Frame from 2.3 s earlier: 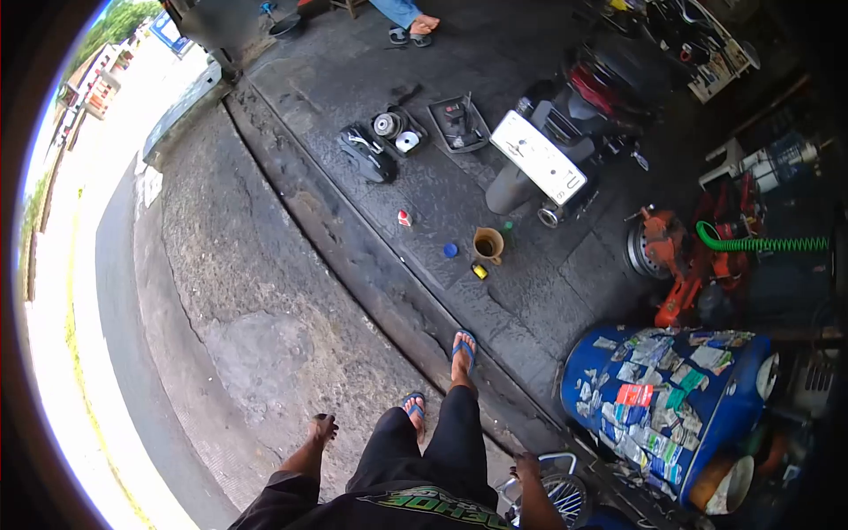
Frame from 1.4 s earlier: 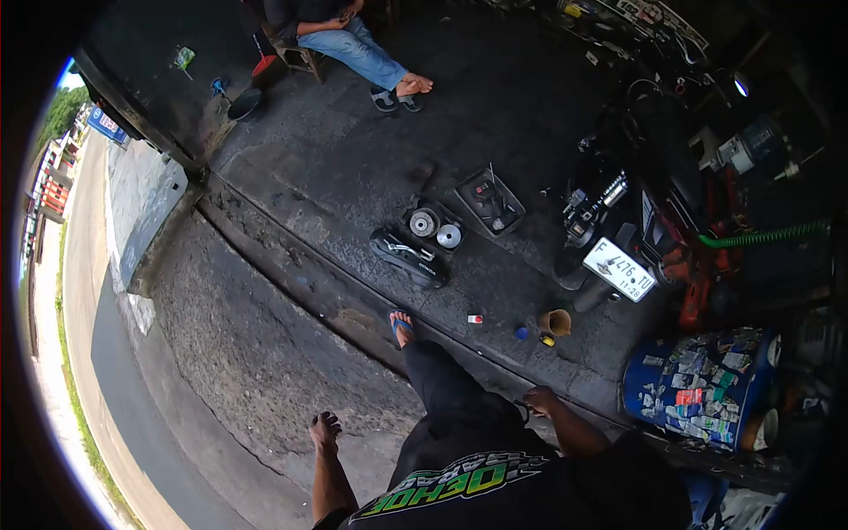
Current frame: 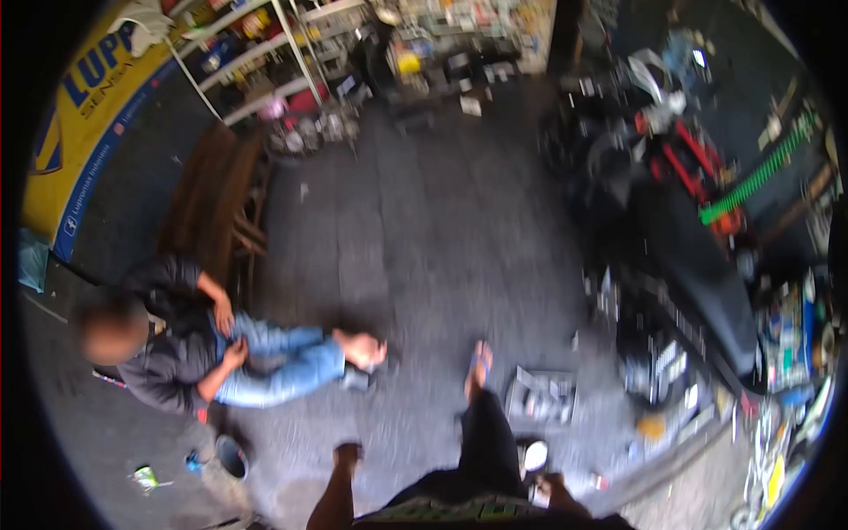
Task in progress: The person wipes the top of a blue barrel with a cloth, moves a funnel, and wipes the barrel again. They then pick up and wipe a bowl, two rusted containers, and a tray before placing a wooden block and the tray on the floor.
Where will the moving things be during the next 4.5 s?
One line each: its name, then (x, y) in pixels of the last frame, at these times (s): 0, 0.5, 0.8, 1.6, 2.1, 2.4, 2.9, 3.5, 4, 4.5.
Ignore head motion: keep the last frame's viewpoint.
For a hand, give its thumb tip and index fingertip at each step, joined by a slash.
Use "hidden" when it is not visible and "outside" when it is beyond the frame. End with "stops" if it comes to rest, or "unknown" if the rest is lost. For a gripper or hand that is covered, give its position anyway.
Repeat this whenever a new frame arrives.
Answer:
brown wooden block: (470, 103) (470, 103) (470, 103) (470, 103) (470, 103) (470, 103) (470, 103) (470, 103) (476, 144) (483, 129)
small dark cloth: (541, 492) (548, 174) (531, 231) (515, 40) (458, 106) (463, 96) (468, 162) (478, 189) (489, 187) (404, 156)
left hand: (355, 440)/(362, 441) (373, 287)/(377, 295) (369, 205)/(371, 205) (397, 74)/(397, 75) (392, 48)/(390, 51) (416, 49)/(418, 49) (457, 81)/(454, 84) (493, 111)/(492, 112) (495, 121)/(487, 121) (498, 116)/(491, 115)
right hand: (538, 472)/(539, 470) (541, 173)/(545, 171) (531, 223)/(531, 222) (516, 37)/(518, 40) (465, 106)/(462, 107) (465, 92)/(463, 98) (473, 160)/(470, 163) (480, 188)/(480, 190) (488, 185)/(489, 188) (408, 153)/(402, 162)

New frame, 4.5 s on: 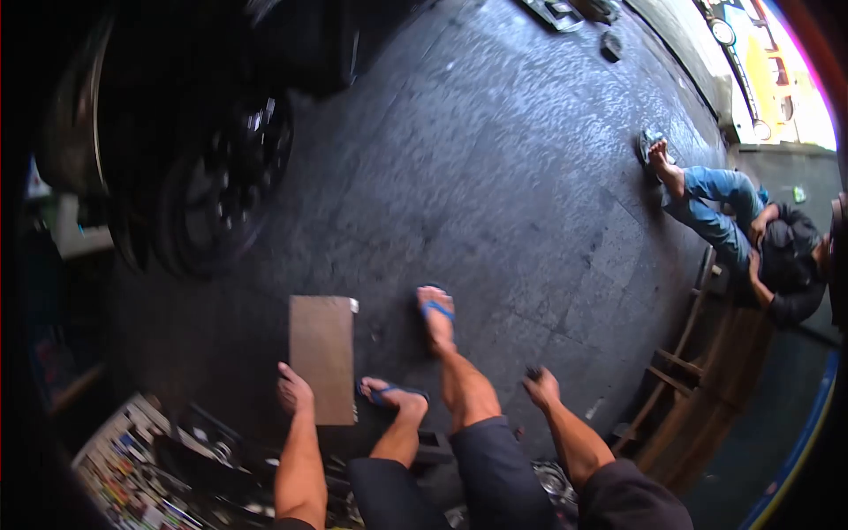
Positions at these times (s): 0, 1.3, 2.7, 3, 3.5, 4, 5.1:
brown wooden block: (322, 358) (572, 103) stops
small dark cloth: (533, 375) (681, 273) (756, 116) (751, 126) (751, 134) (753, 114) hidden
left hand: (283, 359)/(290, 375) (529, 76)/(505, 82) (717, 6)/(713, 6) (732, 20)/(727, 19) (740, 33)/(737, 32) (741, 35)/(736, 34) unknown
right hand: (525, 378)/(538, 365) (680, 268)/(678, 273) (759, 114)/(755, 119) (752, 127)/(750, 127) (751, 130)/(750, 136) (750, 108)/(750, 109) unknown

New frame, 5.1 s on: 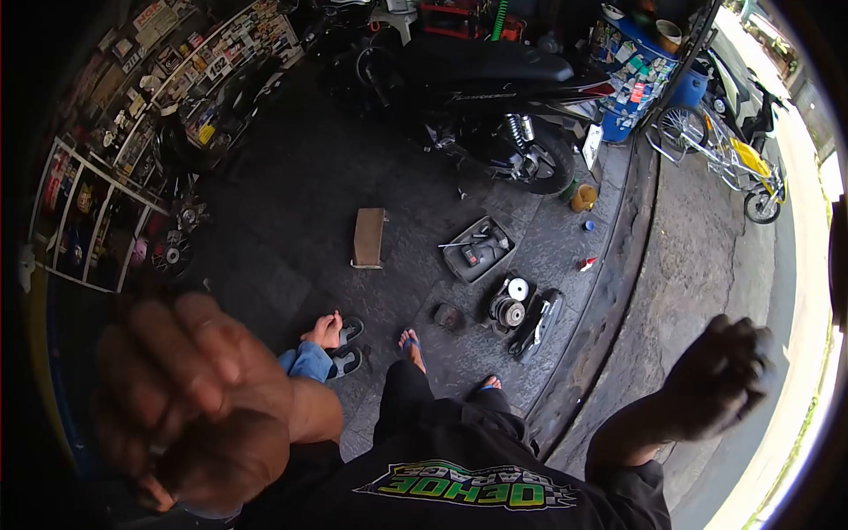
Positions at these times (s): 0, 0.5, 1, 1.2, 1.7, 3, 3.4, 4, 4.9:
small dark cloth: (742, 355) hidden hidden hidden hidden (512, 351) hidden hidden hidden
left hand: (225, 450)/(179, 417) (334, 306)/(337, 292) outside outside unknown
right hand: (740, 384)/(747, 368) (497, 50)/(516, 35) outside outside unknown

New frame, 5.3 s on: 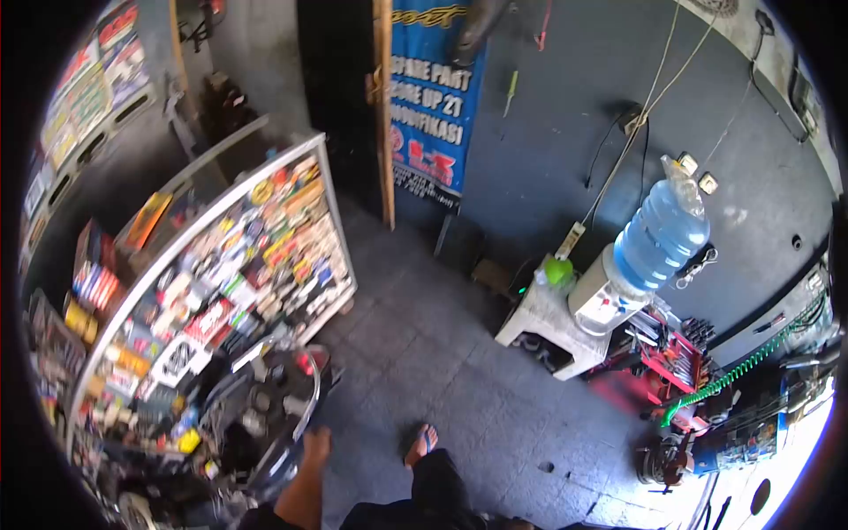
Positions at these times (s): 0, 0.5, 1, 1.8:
dark rectangular tray: (460, 241) (460, 241) (466, 242) (468, 383)
left hand: (329, 425)/(331, 433) (426, 280)/(424, 282) (474, 234)/(476, 227) (463, 369)/(472, 370)
right hand: (510, 517)/(511, 516) (525, 418)/(525, 418) (411, 401)/(410, 404) (333, 421)/(330, 421)

